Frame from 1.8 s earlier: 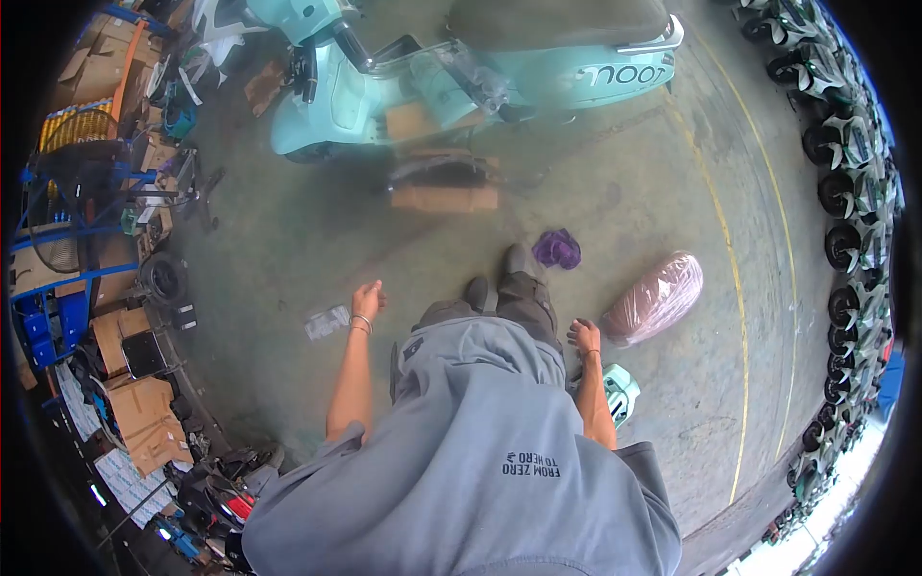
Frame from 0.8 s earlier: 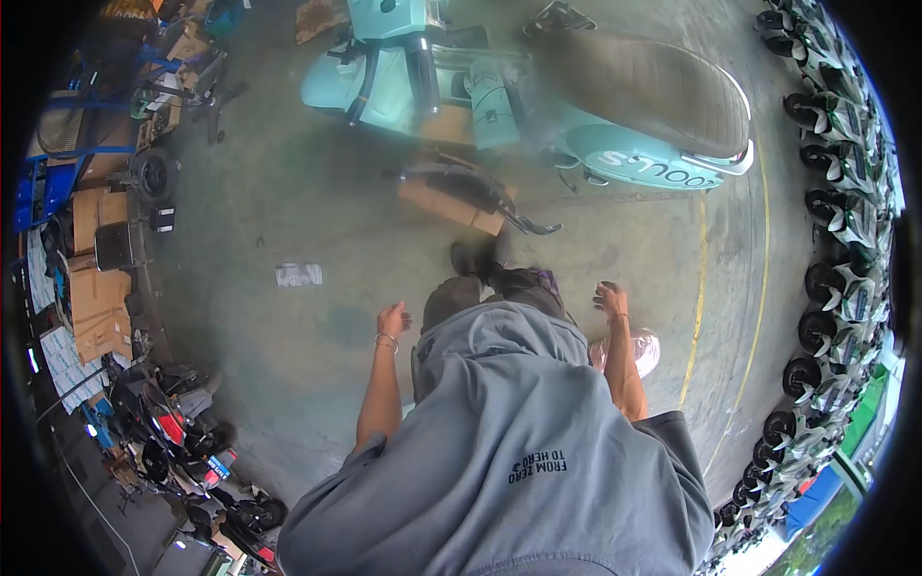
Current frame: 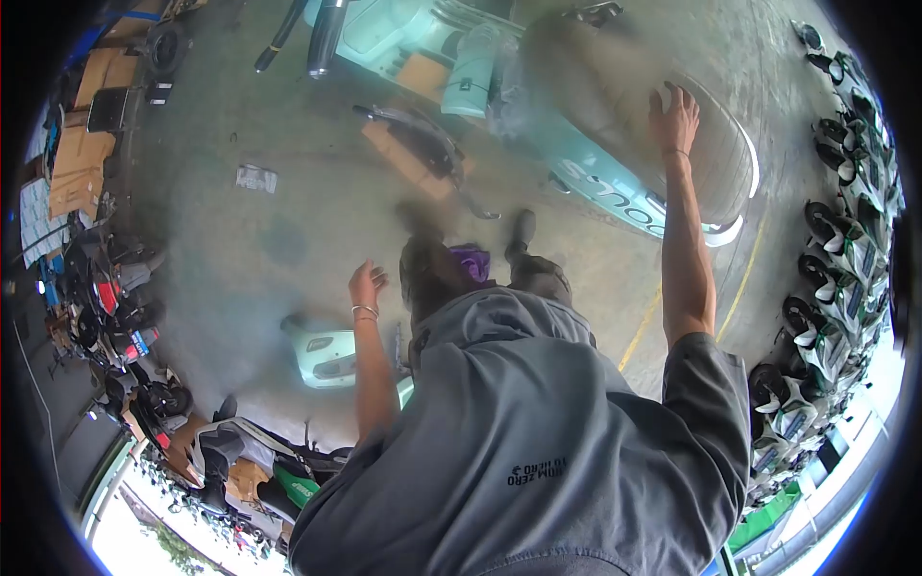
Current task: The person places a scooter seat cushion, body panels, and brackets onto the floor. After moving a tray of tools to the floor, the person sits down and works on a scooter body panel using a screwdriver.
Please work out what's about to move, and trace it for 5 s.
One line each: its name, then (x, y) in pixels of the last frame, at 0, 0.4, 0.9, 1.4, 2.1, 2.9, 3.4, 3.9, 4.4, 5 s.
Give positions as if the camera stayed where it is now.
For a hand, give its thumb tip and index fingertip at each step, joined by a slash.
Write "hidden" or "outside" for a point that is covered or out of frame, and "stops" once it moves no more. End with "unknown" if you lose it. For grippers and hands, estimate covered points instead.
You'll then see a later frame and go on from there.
open cardboard box with black scooter parts: (415, 150) (415, 150) (415, 150) (415, 150) (415, 150) (362, 174) (353, 174) (358, 172) (344, 199) (298, 278)
curved chrome trim strip: (444, 144) (444, 144) (444, 144) (444, 144) (444, 144) (361, 207) (369, 208) (359, 229) (338, 251) (291, 331)
left hand: (365, 263)/(371, 263) (375, 278)/(377, 278) (432, 325)/(439, 328) (415, 333)/(419, 333) (335, 289)/(343, 292) (322, 323)/(331, 322) (317, 368)/(325, 367) (327, 242)/(340, 244) (311, 252)/(319, 251) (267, 329)/(276, 322)
right hand: (656, 93)/(670, 83) (635, 104)/(655, 94) (633, 103)/(655, 94) (632, 102)/(654, 95) (425, 135)/(443, 119) (350, 201)/(351, 199) (343, 205)/(345, 203) (349, 193)/(349, 193) (344, 217)/(343, 216) (299, 291)/(300, 289)

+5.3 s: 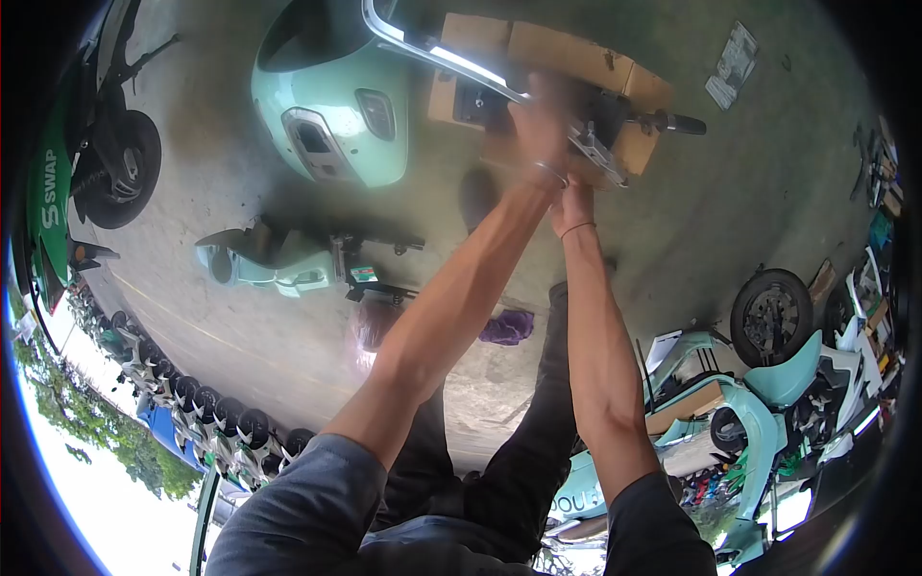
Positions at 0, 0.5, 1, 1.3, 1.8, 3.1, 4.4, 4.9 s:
curved chrome trim strip: (487, 78) (515, 101) (532, 103) (544, 91) stops
left hand: (531, 78)/(536, 95) (564, 104)/(561, 120) (543, 93)/(518, 96) (541, 166)/(507, 147) (605, 423)/(597, 411) (593, 422)/(578, 393) (554, 406)/(538, 381) (559, 415)/(540, 392)
right hand: (557, 166)/(555, 161) (545, 194)/(544, 186) (586, 272)/(585, 262) (611, 321)/(611, 310) (640, 421)/(641, 409) (537, 478)/(532, 467) (545, 483)/(539, 475) (536, 478)/(530, 470)

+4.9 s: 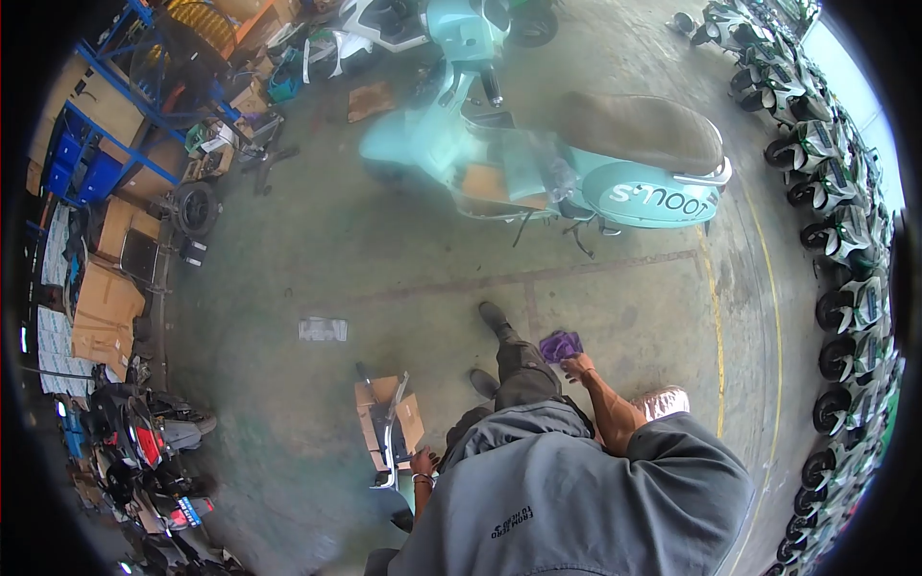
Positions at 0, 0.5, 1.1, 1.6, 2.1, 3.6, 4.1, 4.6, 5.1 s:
left hand: (426, 445)/(429, 449) (425, 445)/(430, 447) (415, 439)/(420, 442) (419, 443)/(424, 445) (434, 450)/(441, 450) (529, 447)/(537, 443) (538, 469)/(545, 462) (573, 497)/(576, 486) (556, 495)/(561, 483)
right hand: (560, 363)/(561, 367) (556, 358)/(557, 361) (546, 350)/(547, 352) (548, 351)/(549, 354) (517, 307)/(521, 307) (426, 294)/(431, 293) (429, 345)/(433, 341) (398, 444)/(399, 436) (378, 493)/(378, 486)

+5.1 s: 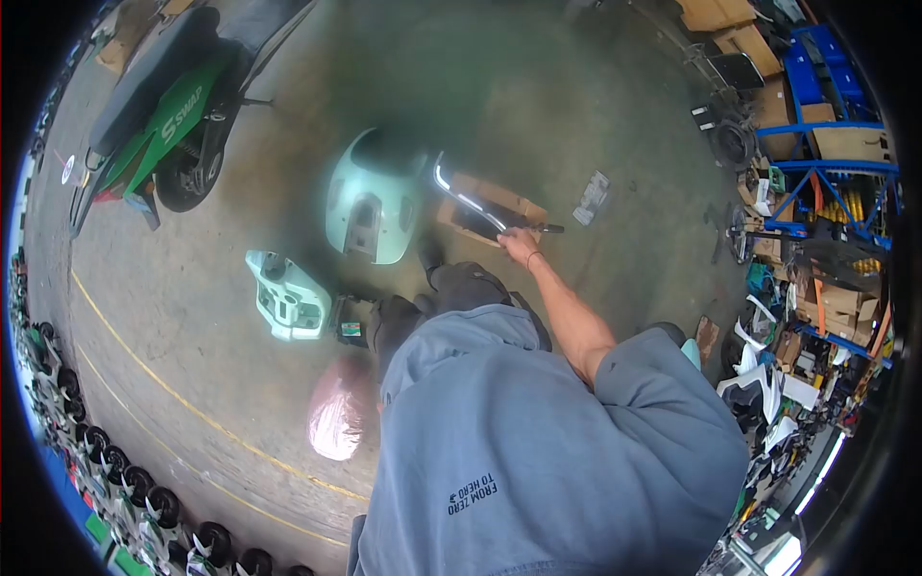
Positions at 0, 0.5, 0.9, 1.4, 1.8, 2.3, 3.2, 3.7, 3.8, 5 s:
left hand: (382, 388)/(386, 391) (325, 326)/(325, 327) (426, 285)/(418, 289) (626, 290)/(615, 286) (666, 399)/(661, 394) (681, 478)/(673, 476) (673, 501)/(676, 496) (669, 504)/(673, 500) (667, 505)/(672, 502) (642, 515)/(636, 508)
right hand: (499, 235)/(501, 234) (553, 345)/(553, 346) (533, 399)/(526, 402) (577, 458)/(569, 455) (494, 431)/(487, 424) (530, 517)/(519, 513) (567, 567)/(540, 571) (565, 567)/(541, 573) (565, 568)/(540, 573) (532, 538)/(517, 544)

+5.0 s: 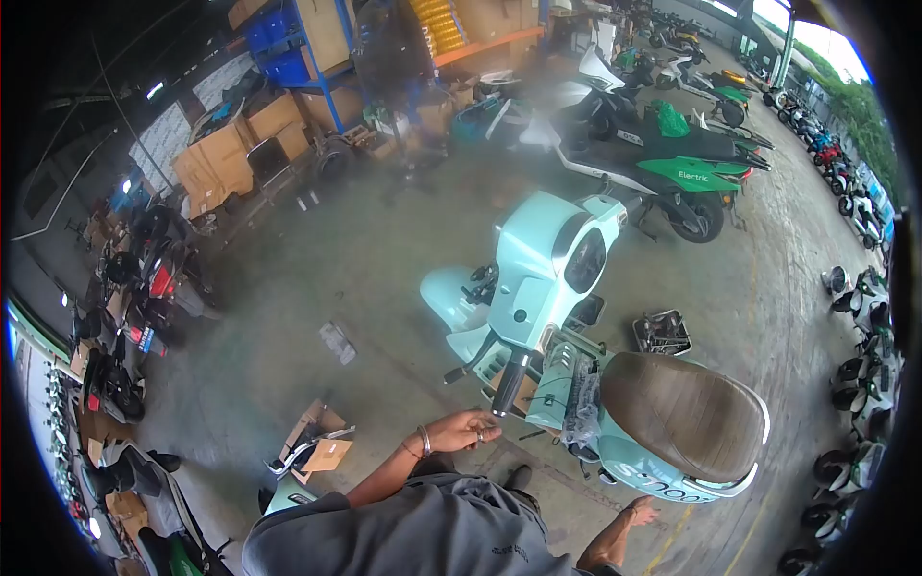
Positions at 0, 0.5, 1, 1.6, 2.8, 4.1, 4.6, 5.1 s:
left hand: (497, 432)/(498, 430) (319, 350)/(327, 356) (285, 325)/(291, 326) (282, 272)/(290, 276) (362, 102)/(365, 105) (436, 153)/(432, 158) (536, 150)/(533, 153) (612, 162)/(607, 165)
right hand: (654, 495)/(659, 512) (473, 454)/(474, 458) (410, 329)/(413, 335) (397, 245)/(401, 248) (402, 168)/(407, 175) (463, 196)/(463, 203) (495, 206)/(492, 212) (579, 223)/(574, 226)

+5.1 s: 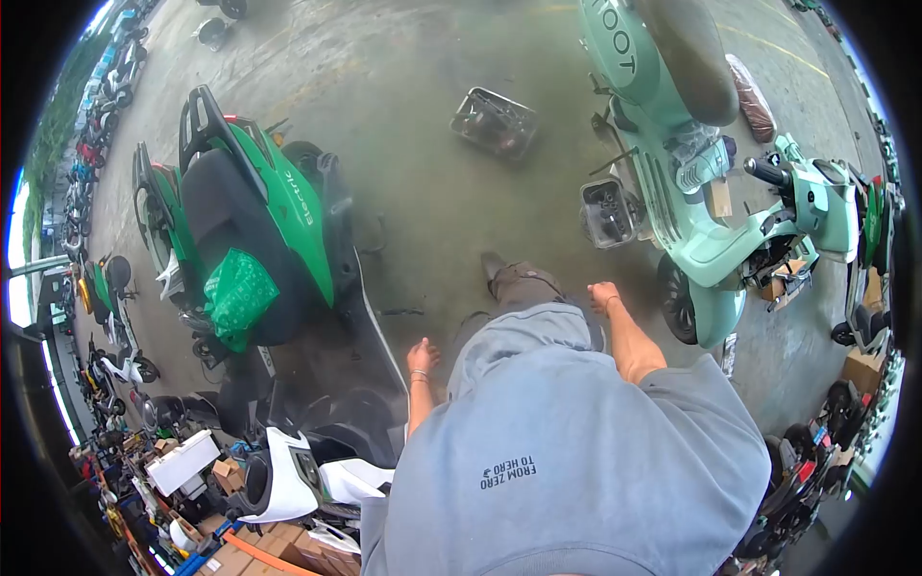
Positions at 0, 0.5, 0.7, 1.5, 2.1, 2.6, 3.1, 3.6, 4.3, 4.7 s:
metal tray of tools: (496, 122) (496, 122) (496, 122) (496, 122) (496, 119) (492, 122) (477, 100) (518, 108) (569, 383) (604, 456)
left hand: (424, 339)/(427, 342) (366, 231)/(364, 243) (328, 140)/(333, 147) (394, 64)/(390, 73) (476, 109)/(462, 106) (473, 102)/(461, 106) (452, 69)/(442, 78) (525, 49)/(510, 46) (637, 386)/(625, 356) (664, 476)/(656, 446)
right hand: (587, 289)/(588, 292) (531, 153)/(537, 159) (513, 159)/(518, 167) (518, 113)/(521, 122) (520, 125)/(540, 139) (511, 132)/(526, 144) (493, 114)/(510, 132) (506, 140)/(512, 166) (514, 404)/(499, 404) (557, 478)/(540, 474)

